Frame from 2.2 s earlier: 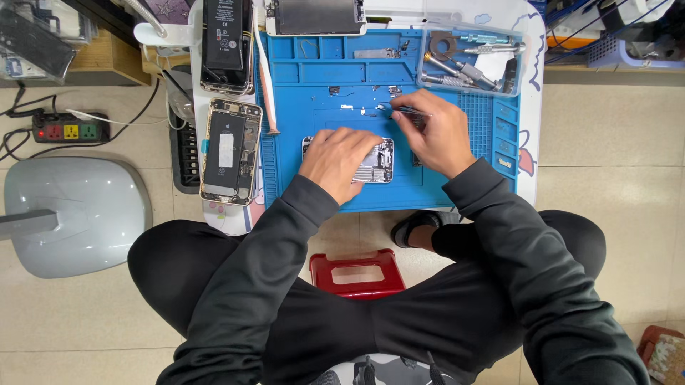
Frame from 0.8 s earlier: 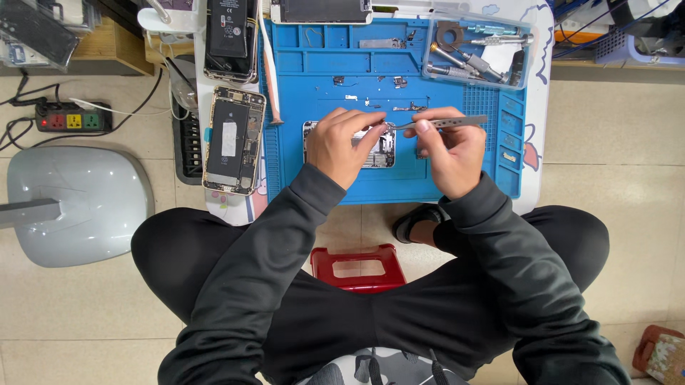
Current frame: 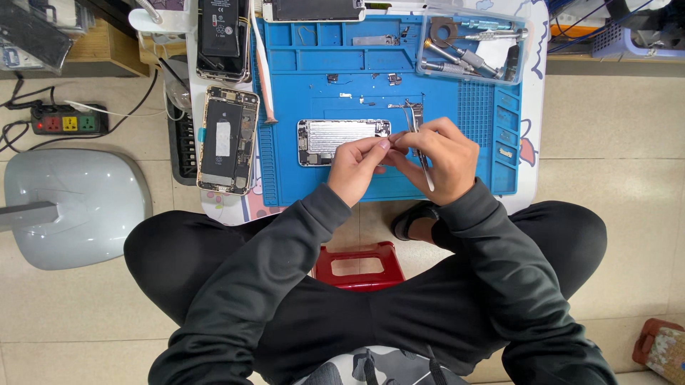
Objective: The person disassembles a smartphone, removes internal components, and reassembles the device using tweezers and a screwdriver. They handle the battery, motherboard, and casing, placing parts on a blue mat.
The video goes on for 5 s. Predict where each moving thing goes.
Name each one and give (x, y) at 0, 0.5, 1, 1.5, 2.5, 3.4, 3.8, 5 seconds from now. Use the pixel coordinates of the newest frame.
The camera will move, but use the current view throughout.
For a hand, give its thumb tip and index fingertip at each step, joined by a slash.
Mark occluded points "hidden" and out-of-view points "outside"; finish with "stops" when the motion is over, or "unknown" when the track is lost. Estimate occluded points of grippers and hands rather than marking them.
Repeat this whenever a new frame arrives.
curved metal tweezers: (421, 152) (427, 145) (421, 151) (409, 141) (400, 144) stops
left hand: (390, 143)/(398, 138) (389, 146)/(394, 140) (387, 153)/(389, 153) (372, 161)/(371, 149) stops

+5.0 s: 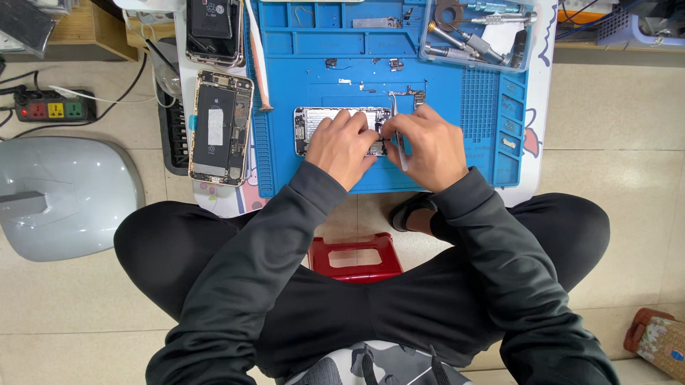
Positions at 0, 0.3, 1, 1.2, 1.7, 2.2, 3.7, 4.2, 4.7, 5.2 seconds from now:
curved metal tweezers: (398, 136) (398, 137) (413, 133) (404, 137) (404, 138) (398, 142) (406, 134) (405, 134) stops

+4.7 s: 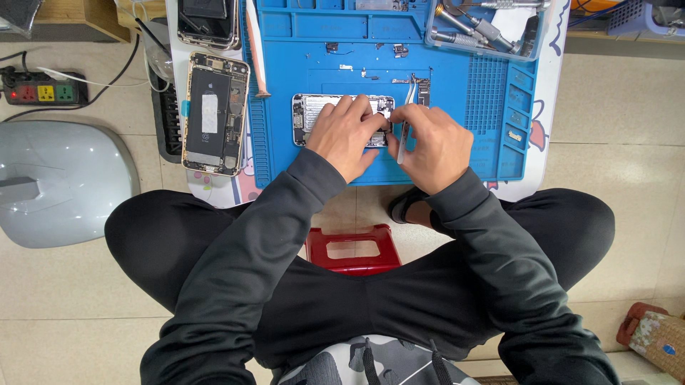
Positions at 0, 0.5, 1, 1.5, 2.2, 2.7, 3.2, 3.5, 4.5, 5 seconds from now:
curved metal tweezers: (406, 124) (403, 124) (403, 125) (404, 124) (465, 95) (429, 104) (429, 73) (416, 78) (417, 83) (430, 122)
tiny dark phone bracket: (375, 77) (375, 77) (375, 77) (375, 77) (375, 77) (375, 77) (375, 77) (375, 77) (375, 77) (388, 106)
left hand: (374, 151)/(378, 129) (374, 150)/(378, 128) (374, 151)/(378, 129) (374, 150)/(377, 129) (373, 149)/(379, 125) (372, 148)/(374, 127) (372, 147)/(376, 126) (372, 147)/(376, 125) (378, 138)/(377, 120) (384, 106)/(387, 100)
right hand: (390, 132)/(392, 120) (392, 130)/(393, 119) (393, 130)/(392, 119) (390, 129)/(392, 119) (452, 90)/(445, 70) (414, 101)/(419, 96) (415, 68)/(413, 73) (406, 74)/(404, 76) (405, 76)/(402, 77) (408, 111)/(401, 108)

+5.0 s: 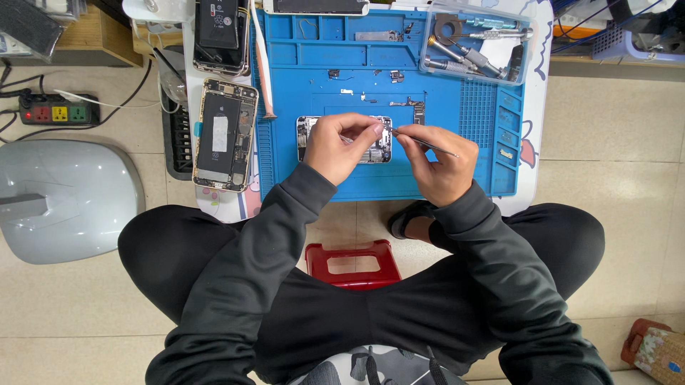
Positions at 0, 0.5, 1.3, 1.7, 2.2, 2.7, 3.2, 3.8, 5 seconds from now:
curved metal tweezers: (424, 142) (420, 152) (424, 152) (419, 144) (416, 140) (413, 142) (409, 144) (411, 144) (445, 150)
left hand: (381, 127)/(384, 121) (382, 131)/(387, 125) (365, 167)/(378, 117) (370, 153)/(374, 112) (372, 152)/(371, 131) (373, 152)/(373, 131) (373, 151)/(372, 130) (372, 152)/(371, 129) (389, 135)/(389, 130)
right hand: (403, 132)/(397, 130) (401, 141)/(394, 141) (410, 146)/(405, 145) (404, 139)/(404, 139) (403, 136)/(401, 135) (401, 137)/(400, 136) (400, 137)/(396, 135) (399, 137)/(396, 136) (417, 140)/(419, 136)

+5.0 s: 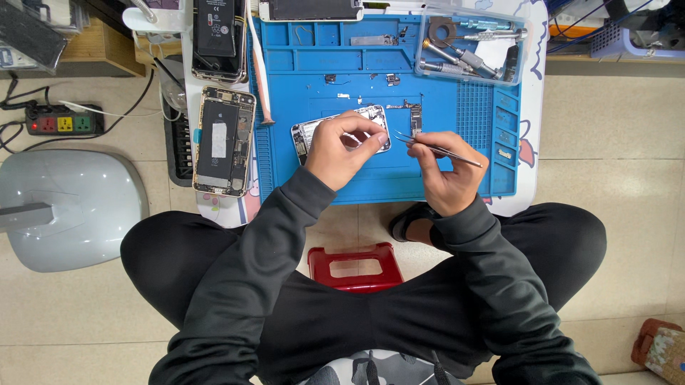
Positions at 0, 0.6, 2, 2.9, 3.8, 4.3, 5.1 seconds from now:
curved metal tweezers: (440, 151) (438, 164) (436, 162) (439, 157) (430, 167) (429, 162) (417, 146)
left hand: (385, 138)/(385, 133) (392, 141)/(391, 135) (388, 139)/(392, 135) (390, 139)/(392, 134) (391, 140)/(392, 134) (390, 140)/(389, 132) (372, 155)/(373, 129)
right hand: (412, 142)/(414, 138) (411, 150)/(413, 153) (413, 147)/(412, 150) (414, 147)/(415, 146) (407, 149)/(403, 153) (403, 146)/(403, 148) (402, 142)/(402, 138)

